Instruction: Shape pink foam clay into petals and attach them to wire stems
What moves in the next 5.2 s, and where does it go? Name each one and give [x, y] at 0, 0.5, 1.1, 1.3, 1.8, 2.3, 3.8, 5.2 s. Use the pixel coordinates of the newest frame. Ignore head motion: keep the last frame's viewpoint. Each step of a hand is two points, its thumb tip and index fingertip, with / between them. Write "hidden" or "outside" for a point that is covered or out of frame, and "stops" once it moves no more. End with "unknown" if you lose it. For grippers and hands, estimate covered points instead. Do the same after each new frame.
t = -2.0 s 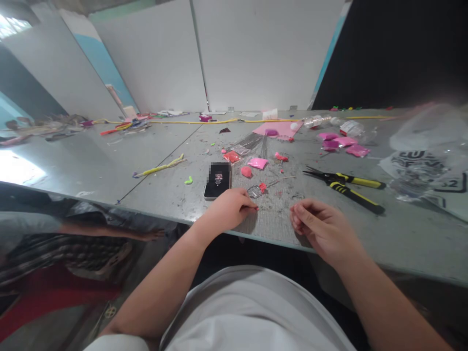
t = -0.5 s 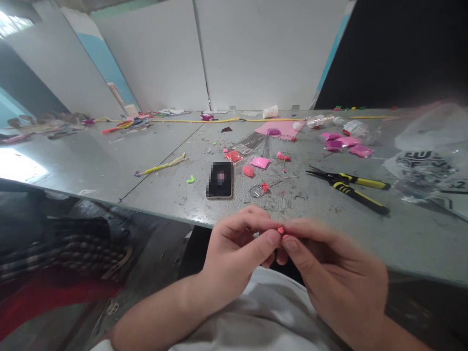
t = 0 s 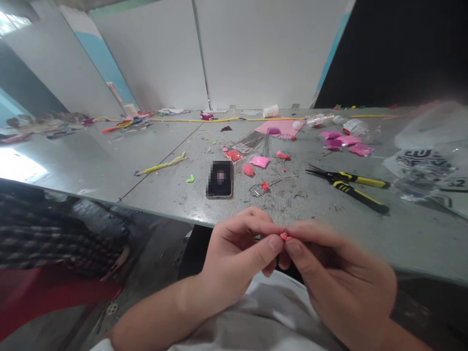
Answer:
small pink clay rosebud: [284, 237] [284, 243] [289, 251] [295, 260] [293, 278] [294, 284] [287, 223] [282, 183]
left hand: [285, 245]/[281, 234] [284, 255]/[283, 244] [290, 266]/[292, 254] [297, 272]/[299, 262] [298, 290]/[310, 274] [296, 291]/[320, 277] [290, 232]/[298, 217] [281, 189]/[281, 186]
right hand: [286, 245]/[289, 240] [285, 246]/[290, 243] [293, 253]/[295, 257] [294, 264]/[301, 275] [294, 280]/[310, 287] [290, 285]/[315, 293] [282, 218]/[298, 224] [290, 144]/[291, 155]

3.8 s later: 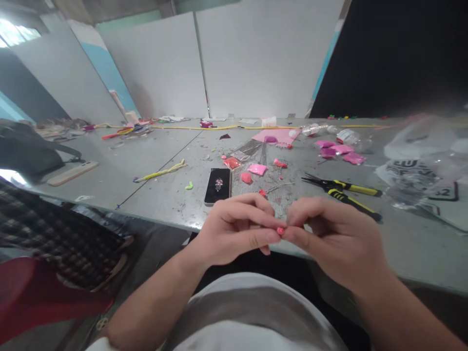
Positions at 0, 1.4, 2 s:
small pink clay rosebud: [280, 231] [278, 191] [271, 211]
left hand: [283, 240]/[290, 226] [277, 197]/[277, 194] [265, 207]/[271, 211]
right hand: [276, 226]/[292, 232] [285, 154]/[287, 164] [290, 156]/[285, 158]

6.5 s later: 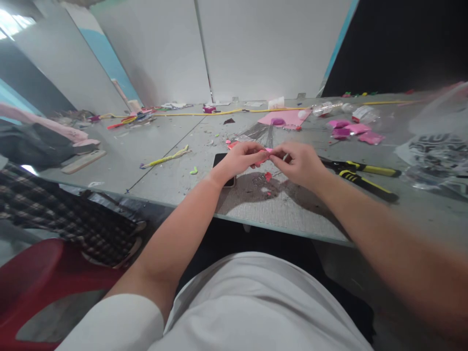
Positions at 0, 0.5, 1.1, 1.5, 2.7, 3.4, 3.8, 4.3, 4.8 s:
small pink clay petal: [268, 152] [282, 143] [282, 142] [283, 142] [280, 150] [273, 155] [289, 135] [283, 152] [284, 145]
left hand: [269, 153]/[268, 158] [256, 161]/[258, 158] [267, 193]/[272, 190] [270, 195]/[270, 194] [268, 167]/[272, 168] [280, 159]/[274, 164] [293, 138]/[288, 143] [283, 155]/[278, 159] [290, 146]/[284, 152]
right hand: [269, 157]/[267, 159] [282, 144]/[287, 156] [278, 142]/[281, 152] [274, 146]/[282, 151] [276, 152]/[279, 148] [275, 156]/[276, 158] [292, 137]/[290, 139] [280, 156]/[285, 153] [283, 148]/[287, 150]

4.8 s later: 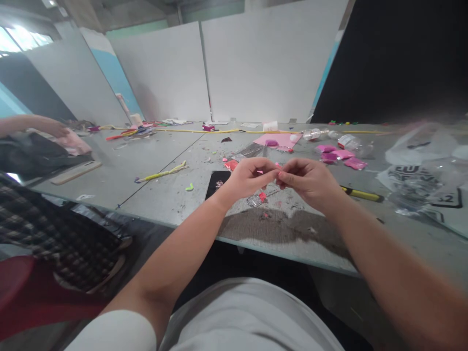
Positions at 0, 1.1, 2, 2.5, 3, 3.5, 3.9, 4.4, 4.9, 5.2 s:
small pink clay petal: [278, 172] [281, 167] [271, 171] [261, 167] [252, 169] [262, 162] [268, 164] [262, 169] [263, 170] [264, 175]
left hand: [283, 174]/[278, 178] [275, 175]/[269, 179] [274, 173]/[267, 178] [260, 159]/[252, 164] [254, 154]/[252, 159] [261, 160]/[258, 166] [262, 164]/[263, 168] [271, 174]/[263, 181] [267, 172]/[260, 179] [271, 181]/[260, 186]
right hand: [277, 175]/[280, 175] [281, 168]/[282, 173] [274, 175]/[270, 176] [263, 170]/[264, 176] [255, 185]/[256, 189] [264, 164]/[262, 162] [269, 164]/[268, 166] [266, 169]/[260, 172] [268, 173]/[257, 173] [267, 179]/[262, 179]

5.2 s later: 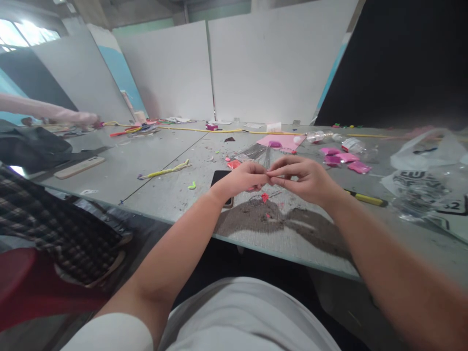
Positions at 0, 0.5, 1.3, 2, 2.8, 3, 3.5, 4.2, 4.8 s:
small pink clay rosebud: [267, 216] [267, 216] [267, 216] [266, 216] [276, 174] [289, 159] [287, 170] stops
small pink clay petal: [268, 175] [273, 177] [320, 171] [334, 184] [348, 166] [338, 170] [290, 175] hidden hidden
left hand: [275, 182]/[263, 186] [272, 180]/[266, 186] [270, 195]/[269, 195] [261, 213]/[266, 216] [276, 179]/[278, 177] [288, 164]/[289, 158] [289, 183]/[290, 172] stops
right hand: [271, 180]/[266, 179] [269, 179]/[273, 173] [314, 171]/[293, 172] [326, 186]/[297, 187] [347, 164]/[310, 175] [330, 161]/[307, 169] [293, 177]/[288, 171] [288, 175]/[287, 174] [288, 175]/[286, 175]

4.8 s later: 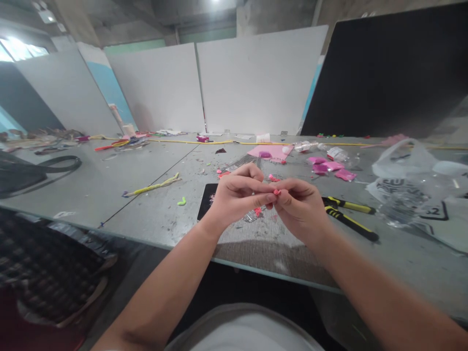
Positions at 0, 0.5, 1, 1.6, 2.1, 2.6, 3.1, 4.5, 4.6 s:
small pink clay rosebud: [276, 193] [278, 192] [279, 191] [277, 199] [273, 208] [276, 238] stops
coral-pink foam clay lump: [245, 202] [245, 202] [245, 202] [245, 202] [245, 202] [245, 202] [243, 200] [246, 189] [241, 186]
left hand: [277, 202]/[276, 192] [277, 203]/[277, 191] [277, 202]/[282, 191] [275, 205]/[285, 196] [276, 214]/[280, 213] [274, 233]/[279, 236] [238, 193]/[244, 187] [256, 188]/[255, 188] [249, 189]/[250, 188]
right hand: [277, 194]/[276, 193] [277, 192]/[274, 193] [276, 194]/[275, 193] [277, 201]/[275, 195] [305, 180]/[293, 178] [304, 165]/[296, 178] [283, 168]/[286, 176] [271, 184]/[275, 193] [276, 177]/[280, 190]

